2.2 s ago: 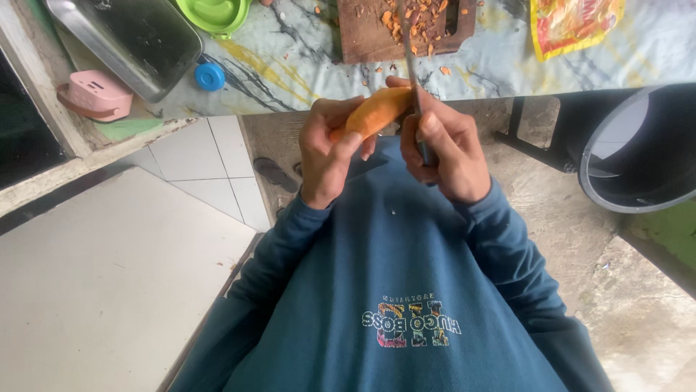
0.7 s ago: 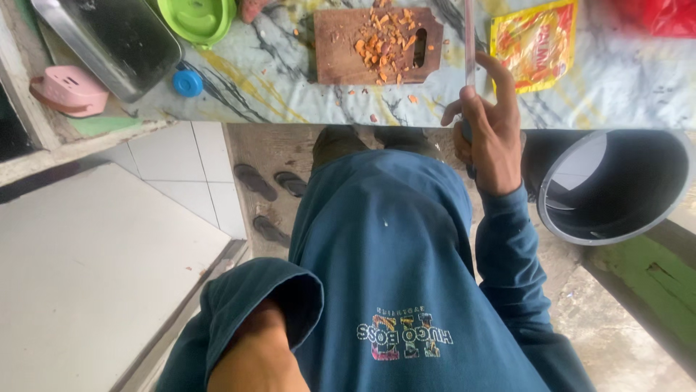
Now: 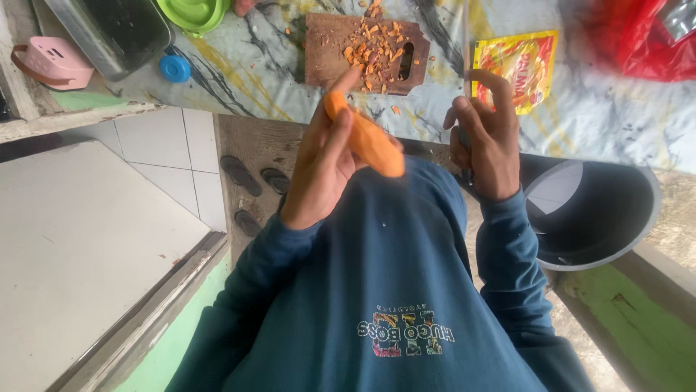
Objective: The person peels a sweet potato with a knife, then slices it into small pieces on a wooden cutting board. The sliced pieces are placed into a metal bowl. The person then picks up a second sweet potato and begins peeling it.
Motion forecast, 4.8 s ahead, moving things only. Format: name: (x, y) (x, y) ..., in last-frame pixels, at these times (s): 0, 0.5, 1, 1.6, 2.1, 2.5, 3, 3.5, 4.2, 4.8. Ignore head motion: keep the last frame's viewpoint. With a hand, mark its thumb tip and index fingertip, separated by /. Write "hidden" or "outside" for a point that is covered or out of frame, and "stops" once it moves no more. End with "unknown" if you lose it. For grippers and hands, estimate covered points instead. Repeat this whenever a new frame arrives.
peeled orange sweet potato: (365, 136) (340, 117) (318, 96) (320, 57) (328, 61) (329, 57) (332, 45) (348, 49) (341, 51) (331, 22)
large kitchen knife: (467, 71) (434, 72) (345, 52) (282, 112) (287, 123) (287, 125) (282, 107) (273, 95) (272, 104) (287, 62)
left hand: (343, 118)/(359, 73) (315, 88)/(351, 91) (288, 74)/(329, 78) (278, 77)/(317, 66) (290, 83)/(328, 41) (292, 83)/(330, 36) (297, 77)/(329, 22) (300, 115)/(315, 99) (305, 128)/(314, 109) (283, 96)/(307, 75)
right hand: (463, 102)/(470, 75) (432, 108)/(436, 74) (378, 110)/(381, 77) (327, 142)/(362, 42) (330, 153)/(373, 41) (332, 156)/(373, 44) (325, 144)/(373, 33) (318, 140)/(373, 32) (326, 145)/(358, 37) (326, 122)/(377, 27)

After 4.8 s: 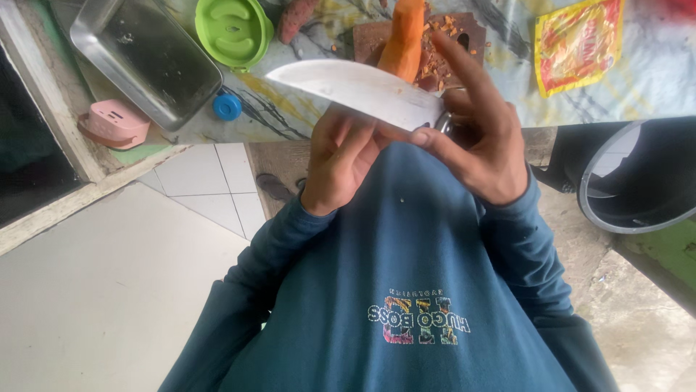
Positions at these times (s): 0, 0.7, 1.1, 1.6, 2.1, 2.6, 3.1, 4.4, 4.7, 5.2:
peeled orange sweet potato: (402, 46) (419, 73) (422, 76) (424, 90) (432, 87) (430, 91) (394, 101) (385, 91) (404, 78) (423, 82)
large kitchen knife: (368, 93) (367, 132) (383, 127) (397, 117) (392, 122) (398, 113) (430, 56) (409, 84) (394, 96) (384, 128)
left hand: (363, 123)/(381, 99) (378, 141)/(394, 124) (375, 136)/(399, 118) (376, 142)/(399, 123) (381, 145)/(401, 121) (389, 138)/(405, 123) (384, 129)/(377, 72) (380, 119)/(367, 64) (373, 96)/(388, 81) (391, 112)/(403, 79)
right hand: (411, 140)/(453, 42) (426, 162)/(467, 47) (435, 154)/(465, 48) (440, 155)/(462, 63) (437, 157)/(473, 49) (446, 157)/(472, 64) (458, 120)/(487, 55) (441, 132)/(457, 73) (430, 138)/(449, 80) (425, 161)/(466, 71)

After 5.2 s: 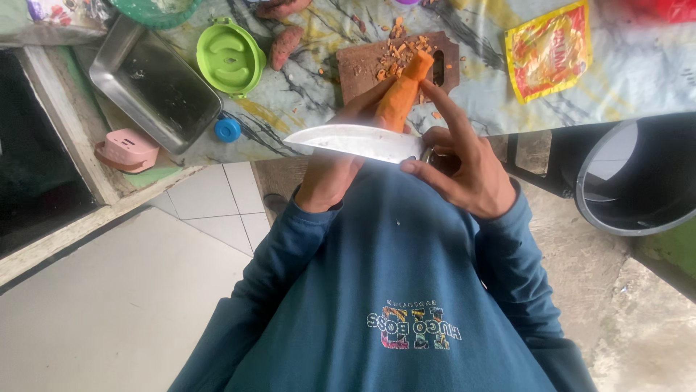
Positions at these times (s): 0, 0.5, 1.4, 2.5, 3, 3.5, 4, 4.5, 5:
peeled orange sweet potato: (400, 98) (390, 95) (350, 81) (354, 75) (354, 68) (354, 69) (352, 68) (354, 67) (349, 75)
large kitchen knife: (367, 143) (362, 143) (412, 101) (367, 90) (367, 79) (365, 78) (364, 77) (362, 73) (358, 65)
left hand: (373, 127)/(383, 97) (357, 126)/(373, 89) (346, 93)/(348, 69) (350, 83)/(351, 67) (350, 76)/(351, 60) (350, 73)/(350, 57) stops
right hand: (408, 170)/(436, 85) (404, 163)/(430, 77) (398, 108)/(402, 107) (376, 113)/(390, 124) (378, 106)/(390, 114) (372, 101)/(383, 112) (369, 98)/(382, 109) (369, 95)/(382, 106) (367, 87)/(376, 91)

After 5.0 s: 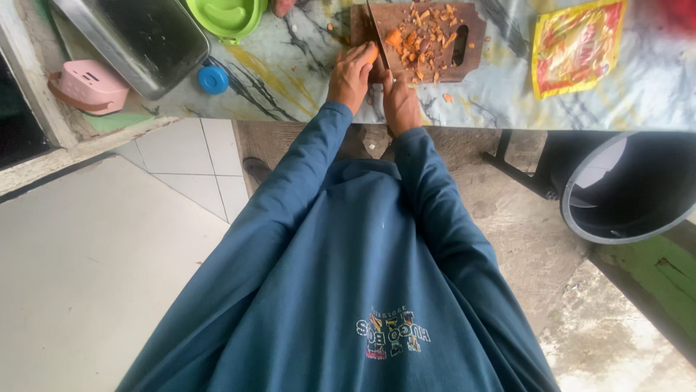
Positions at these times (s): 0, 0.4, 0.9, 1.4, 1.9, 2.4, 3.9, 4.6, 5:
peeled orange sweet potato: (370, 54) (364, 60) (368, 57) (370, 55) (372, 59) (374, 62) (372, 63) (369, 69) (367, 69)
large kitchen knife: (380, 44) (409, 39) (377, 61) (378, 63) (383, 74) (383, 73) (381, 54) (384, 68) (385, 65)
left hand: (372, 58)/(376, 32) (370, 66)/(365, 45) (363, 61)/(366, 44) (365, 64)/(368, 51) (365, 68)/(368, 54) (367, 72)/(370, 59) (373, 64)/(377, 44) (373, 68)/(377, 49) (368, 71)/(373, 50)
right hand: (386, 71)/(393, 76) (414, 68)/(411, 56) (393, 97)/(390, 84) (392, 87)/(400, 104) (391, 95)/(402, 105) (392, 96)/(403, 108) (383, 80)/(397, 83) (393, 93)/(404, 100) (394, 93)/(406, 98)

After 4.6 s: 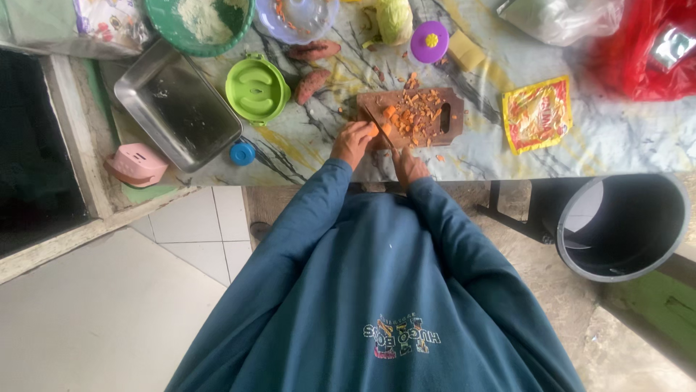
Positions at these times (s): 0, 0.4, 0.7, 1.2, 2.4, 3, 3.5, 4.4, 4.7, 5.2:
large kitchen knife: (382, 131) (383, 128) (391, 139) (379, 144) (380, 145) (387, 147) (387, 148) (381, 140) (380, 138) (373, 127)
right hand: (392, 150)/(401, 156) (393, 149)/(402, 153) (396, 154)/(404, 164) (386, 164)/(396, 167) (386, 161)/(395, 168) (390, 170)/(400, 175) (391, 161)/(399, 165) (386, 158)/(397, 161) (384, 152)/(398, 155) (382, 152)/(390, 159)

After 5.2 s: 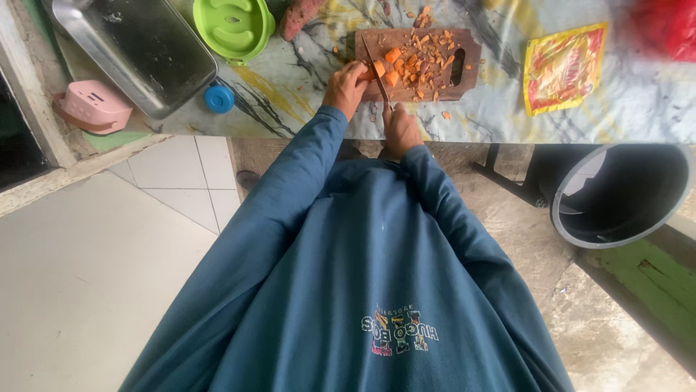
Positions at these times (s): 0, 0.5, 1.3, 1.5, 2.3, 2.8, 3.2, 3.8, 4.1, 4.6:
large kitchen knife: (377, 76) (380, 87) (376, 76) (396, 75) (377, 107) (371, 94) (373, 97) (376, 94) (379, 95) (382, 93)
left hand: (373, 75)/(371, 61) (372, 75)/(370, 62) (370, 78)/(363, 65) (370, 79)/(363, 64) (360, 75)/(354, 57) (359, 75)/(353, 62) (357, 71)/(357, 60) (367, 45)/(364, 64) (369, 45)/(365, 63) (372, 36)/(368, 56)
right hand: (386, 107)/(393, 116) (384, 107)/(396, 109) (386, 100)/(396, 106) (396, 106)/(401, 100) (382, 121)/(387, 126) (382, 130)/(381, 116) (379, 116)/(388, 124) (381, 109)/(393, 119) (383, 108)/(395, 117) (385, 105)/(396, 111)

